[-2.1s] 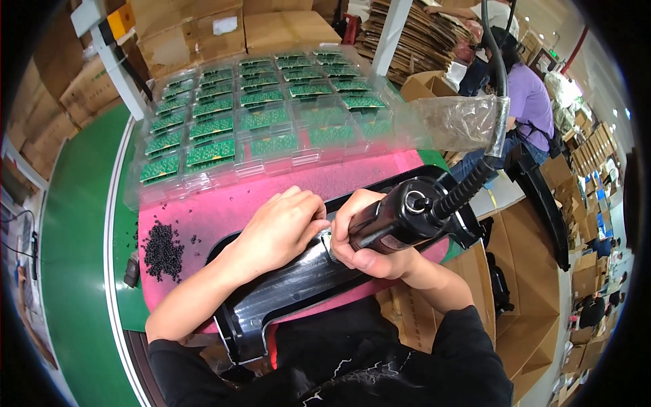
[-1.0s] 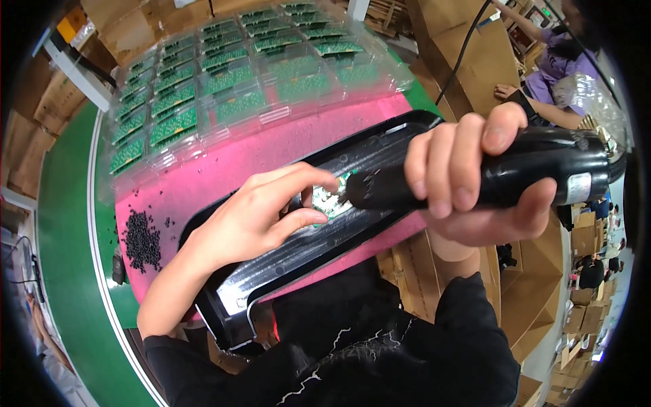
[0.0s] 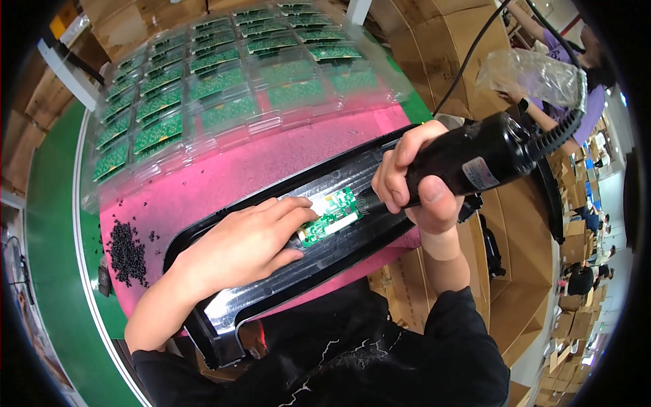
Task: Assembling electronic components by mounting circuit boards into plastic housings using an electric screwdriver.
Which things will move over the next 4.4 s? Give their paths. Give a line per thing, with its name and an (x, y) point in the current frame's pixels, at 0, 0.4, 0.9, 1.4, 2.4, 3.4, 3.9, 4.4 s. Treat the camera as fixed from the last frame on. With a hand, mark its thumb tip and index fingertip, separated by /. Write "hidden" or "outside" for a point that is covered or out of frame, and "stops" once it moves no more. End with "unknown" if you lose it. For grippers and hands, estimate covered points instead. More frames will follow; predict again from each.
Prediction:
black electric screwdriver: (453, 165) (439, 156) (431, 158) (429, 149) (376, 109) stops
black plastic housing with circuit board: (320, 234) (320, 234) (320, 234) (320, 234) (325, 237) (102, 180) hidden (59, 368)
black plastic housing: (549, 198) (549, 198) (549, 198) (549, 198) (549, 198) (535, 168) (555, 147) (467, 194)
left hand: (296, 256)/(310, 217) (295, 254)/(310, 215) (294, 258)/(308, 218) (297, 255)/(308, 216) (272, 219)/(282, 178) (85, 322)/(65, 315) (92, 378)/(87, 375) (70, 347)/(66, 347)
right hand: (413, 182)/(407, 148) (429, 177)/(398, 142) (392, 192)/(376, 158) (394, 181)/(378, 153) (443, 100)/(433, 93) (530, 166)/(540, 159) (553, 139)/(559, 133) (427, 244)/(425, 237)

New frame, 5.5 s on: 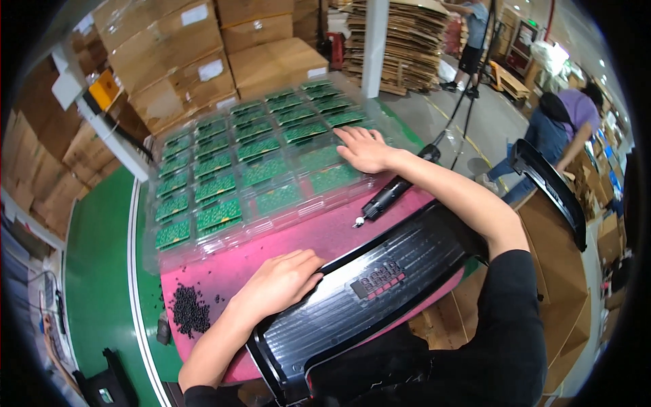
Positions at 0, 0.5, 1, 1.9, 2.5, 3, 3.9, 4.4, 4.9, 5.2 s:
black electric screwdriver: (399, 185) (399, 185) (399, 185) (399, 185) (399, 185) (399, 185) (399, 185) (406, 170) (393, 170) (440, 185)
green circuit board: hidden (358, 140) (359, 149) (363, 244) (373, 279) stops
left hand: (318, 277)/(319, 264) (321, 278)/(320, 265) (316, 273)/(316, 260) (325, 280)/(321, 234) (349, 307)/(341, 275) (348, 308)/(340, 276) (291, 325)/(297, 317) (206, 279)/(202, 269) (210, 295)/(207, 289) (214, 274)/(210, 268)
right hand: (339, 148)/(338, 128) (353, 140)/(352, 123) (367, 163)/(360, 131) (400, 250)/(386, 208) (403, 279)/(391, 250) (402, 278)/(389, 249) (413, 242)/(411, 200) (431, 148)/(428, 130) (392, 151)/(396, 132) (454, 165)/(441, 148)

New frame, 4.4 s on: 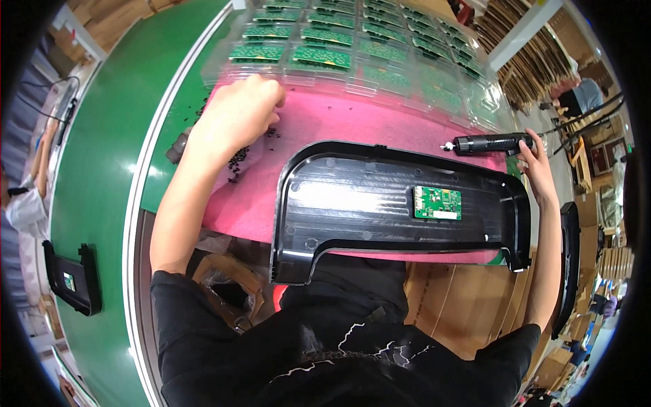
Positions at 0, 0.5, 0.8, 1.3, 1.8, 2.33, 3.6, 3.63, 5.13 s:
black electric screwdriver: (490, 143) (501, 130) (552, 163) (608, 244) (582, 228) (565, 194) (537, 167) (537, 166) (515, 165)
left hand: (270, 108)/(272, 97) (260, 130)/(260, 122) (292, 102)/(289, 95) (447, 188)/(455, 178) (442, 188)/(446, 175) (428, 178)/(434, 169) (401, 213)/(401, 200) (401, 213)/(401, 200) (427, 144)/(421, 138)
right hand: (523, 142)/(527, 129) (513, 112)/(518, 103) (566, 152)/(562, 134) unknown

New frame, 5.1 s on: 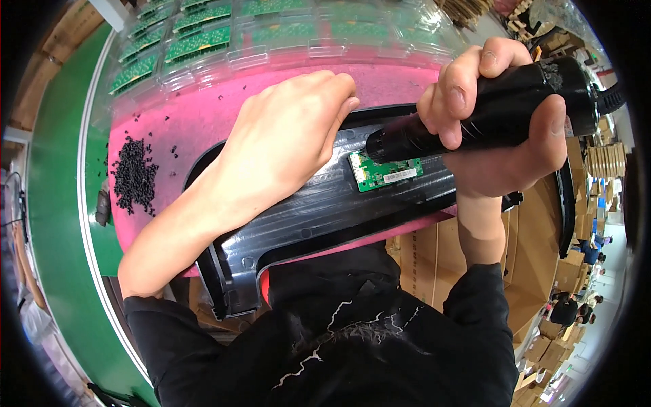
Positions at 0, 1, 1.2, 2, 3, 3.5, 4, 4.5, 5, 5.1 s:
black electric screwdriver: (483, 112) (518, 167) (519, 182) (513, 179) (517, 192) (508, 178) (479, 164) (503, 195) (516, 198) (516, 190)
left hand: (346, 102)/(337, 97) (368, 152)/(367, 137) (368, 162)/(371, 145) (360, 175)/(363, 159) (368, 169)/(370, 152) (357, 155)/(364, 142) (347, 131)/(343, 125) (351, 172)/(347, 153) (374, 187)/(370, 164) (375, 190)/(376, 154)
right hand: (580, 129)/(492, 58) (618, 257)/(616, 162) (616, 266)/(617, 174) (610, 233)/(568, 134) (610, 279)/(614, 190) (595, 247)/(551, 140) (586, 197)/(491, 92) (610, 263)/(578, 135) (603, 286)/(610, 183) (601, 291)/(613, 194)

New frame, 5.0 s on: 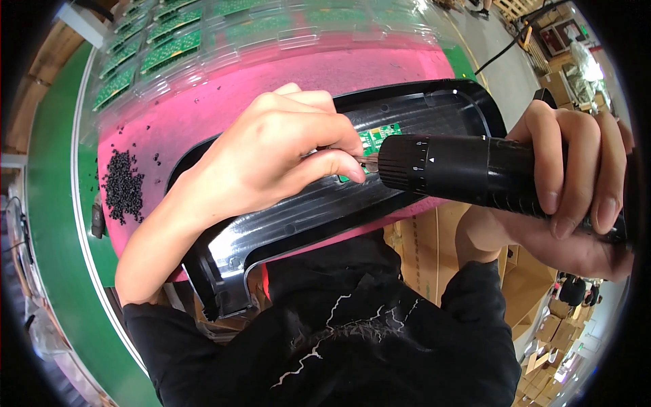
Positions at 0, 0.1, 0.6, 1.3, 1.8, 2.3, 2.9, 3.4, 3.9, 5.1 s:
black electric screwdriver: (503, 175) (505, 166) (515, 115) (485, 79) (441, 48) stops
black plastic housing: (331, 193) (331, 193) (331, 193) (327, 176) (329, 146) (239, 53) (53, 267) (56, 316) (68, 321) (68, 321)
black plastic housing: hidden hidden (566, 158) (566, 158) (566, 158) (561, 163) (547, 151) (467, 138) (354, 175) (346, 181)
green circuit board: (370, 149) (370, 149) (370, 149) (370, 149) (346, 149) (184, 128) (76, 269) (58, 324) (70, 334) (70, 334)
left hand: (351, 175)/(344, 151) (352, 178)/(350, 140) (300, 115)/(301, 87) (298, 132)/(295, 101) (212, 152)/(201, 133) (90, 269)/(59, 249) (61, 307)/(61, 292) (45, 243)/(39, 235) (268, 132)/(258, 113) (279, 111)/(292, 61)
right hand: (613, 275)/(615, 151) (611, 280)/(620, 165) (594, 145)/(529, 70) (525, 24)/(496, 26) (524, 58)/(517, 47) (543, 155)/(556, 147) (537, 141)/(541, 130) (470, 186)/(463, 170) (305, 151)/(284, 126) (385, 94)/(363, 42)

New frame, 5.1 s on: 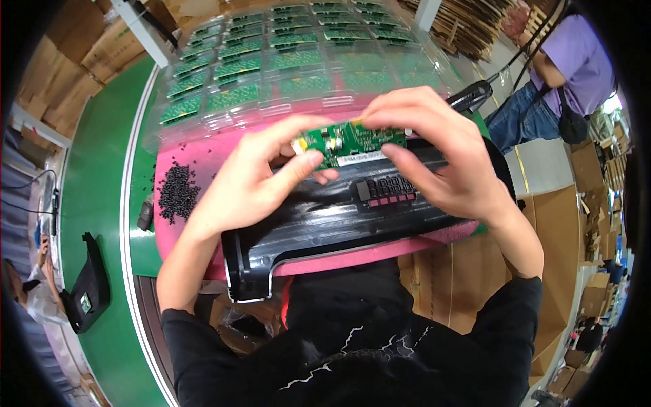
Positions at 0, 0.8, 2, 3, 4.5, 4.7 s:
black electric screwdriver: (458, 104) (458, 104) (458, 104) (426, 91) (507, 88) (515, 101)
green circuit board: (349, 142) (392, 172) (389, 191) stops
left hand: (320, 156)/(332, 121) (353, 200)/(359, 156) (315, 180)/(319, 145) (178, 180)/(178, 163) (319, 110)/(318, 99) (317, 113)/(319, 103)
right hand: (393, 148)/(376, 114) (424, 195)/(424, 154) (404, 199)/(413, 156) (443, 74)/(453, 63) (558, 61)/(516, 65) (564, 83)/(524, 76)

